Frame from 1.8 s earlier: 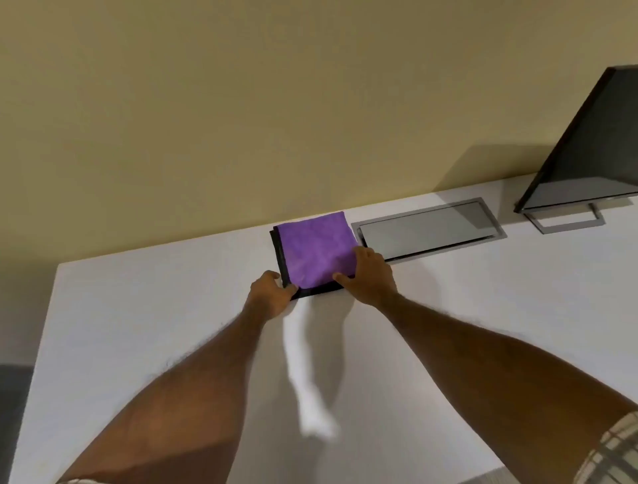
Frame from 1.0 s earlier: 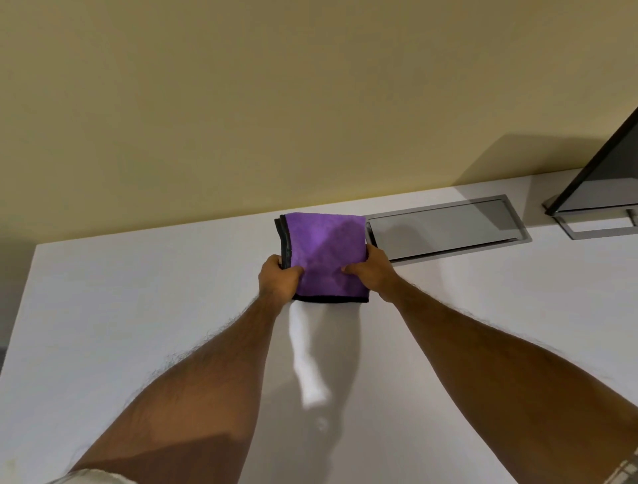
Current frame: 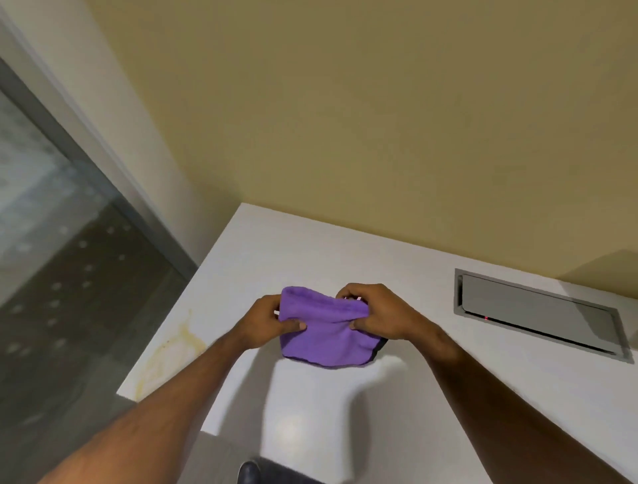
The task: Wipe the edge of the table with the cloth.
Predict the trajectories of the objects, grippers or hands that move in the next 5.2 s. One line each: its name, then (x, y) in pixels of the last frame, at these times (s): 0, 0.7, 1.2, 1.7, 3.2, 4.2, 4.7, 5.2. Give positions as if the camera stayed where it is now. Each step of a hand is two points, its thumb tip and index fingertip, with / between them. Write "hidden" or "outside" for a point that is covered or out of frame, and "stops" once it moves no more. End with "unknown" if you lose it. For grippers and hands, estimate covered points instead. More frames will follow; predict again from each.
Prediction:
purple cloth with black trim: (327, 328) (212, 396) (183, 371) (193, 365) (176, 359) (150, 366) (183, 320) (146, 353)
left hand: (306, 325)/(304, 306) (174, 382)/(184, 380) (157, 374)/(155, 365) (123, 380)/(118, 372) (102, 411)/(106, 401) (108, 432)/(99, 407) (102, 433)/(92, 410) (100, 440)/(89, 419)
right hand: (350, 322)/(338, 306) (242, 368)/(249, 335) (200, 332)/(211, 306) (152, 366)/(192, 330) (154, 365)/(160, 349) (120, 386)/(128, 365) (145, 330)/(160, 314) (116, 371)/(126, 355)

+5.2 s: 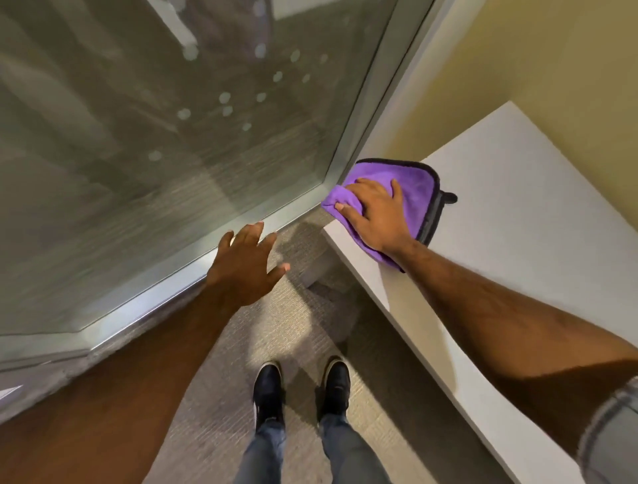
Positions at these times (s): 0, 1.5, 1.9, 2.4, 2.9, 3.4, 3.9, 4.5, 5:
purple cloth with black trim: (387, 208) (393, 277) (396, 288) (397, 275) (390, 251) (359, 228) (400, 197) (348, 227) (402, 233)
left hand: (285, 264)/(272, 232) (267, 279)/(265, 242) (259, 272)/(266, 234) (266, 259)/(272, 228) (277, 249)/(277, 232) (269, 250)/(267, 236) (271, 247)/(274, 237) (252, 245)/(258, 243) (254, 245)/(259, 241)
right hand: (340, 203)/(343, 193) (349, 277)/(362, 247) (346, 276)/(364, 251) (349, 244)/(381, 233) (339, 256)/(384, 233) (318, 239)/(327, 214) (361, 181)/(375, 187) (310, 255)/(312, 241) (373, 215)/(396, 201)

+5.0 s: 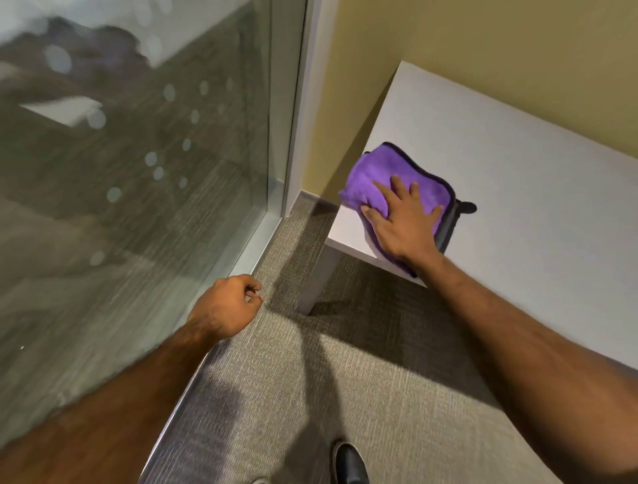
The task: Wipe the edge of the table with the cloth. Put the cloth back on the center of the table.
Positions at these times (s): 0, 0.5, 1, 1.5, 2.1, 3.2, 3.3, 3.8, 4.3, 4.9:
purple cloth with black trim: (399, 205) (376, 229) (415, 194) (419, 226) (453, 224) outside outside outside (624, 173) outside
left hand: (258, 295)/(260, 289) (297, 232)/(298, 223) (380, 182)/(358, 180) (389, 210)/(359, 195) (448, 189)/(455, 176) outside outside outside (597, 145)/(582, 141) outside/(619, 152)
right hand: (365, 201)/(374, 180) (362, 268)/(348, 235) (377, 206)/(379, 187) (452, 235)/(464, 220) (453, 237)/(456, 234) outside outside outside outside outside

